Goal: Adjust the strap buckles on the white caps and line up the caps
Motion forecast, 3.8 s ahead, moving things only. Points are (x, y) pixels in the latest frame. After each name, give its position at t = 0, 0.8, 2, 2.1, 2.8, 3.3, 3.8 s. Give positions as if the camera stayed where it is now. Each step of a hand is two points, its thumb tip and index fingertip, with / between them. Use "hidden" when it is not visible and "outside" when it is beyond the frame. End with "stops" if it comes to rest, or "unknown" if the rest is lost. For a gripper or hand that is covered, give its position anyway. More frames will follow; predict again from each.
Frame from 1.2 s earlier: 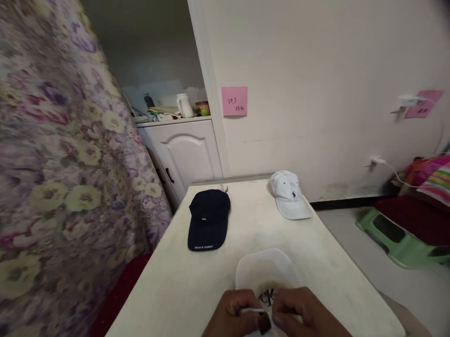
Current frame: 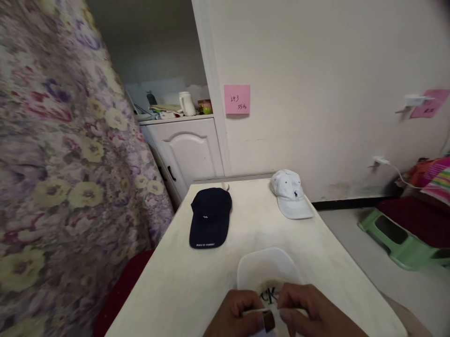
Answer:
left hand: (270, 319)/(264, 330) (272, 325)/(260, 336) (272, 329)/outside (270, 328)/outside (271, 330)/outside (268, 331)/outside (273, 327)/outside
right hand: (284, 315)/(289, 327) (284, 324)/outside (286, 326)/outside (284, 326)/outside (281, 333)/(278, 334) outside/(283, 336) (291, 325)/(288, 320)

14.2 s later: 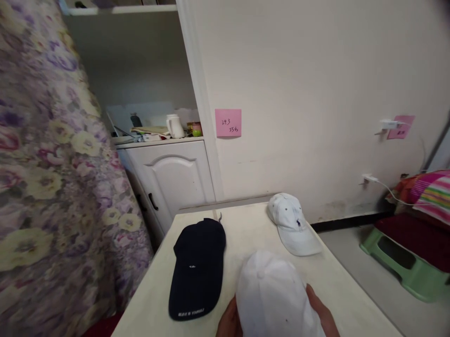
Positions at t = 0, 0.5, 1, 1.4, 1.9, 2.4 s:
white CK baseball cap: (274, 301) (276, 303) (276, 303) (277, 306) (277, 320) (278, 331)

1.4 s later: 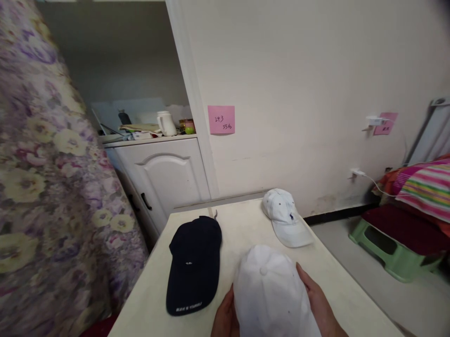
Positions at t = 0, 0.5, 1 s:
white CK baseball cap: (271, 297) (272, 309) (272, 320)
right hand: (295, 264)/(277, 266) (299, 275)/(280, 278) (305, 305)/(295, 293)

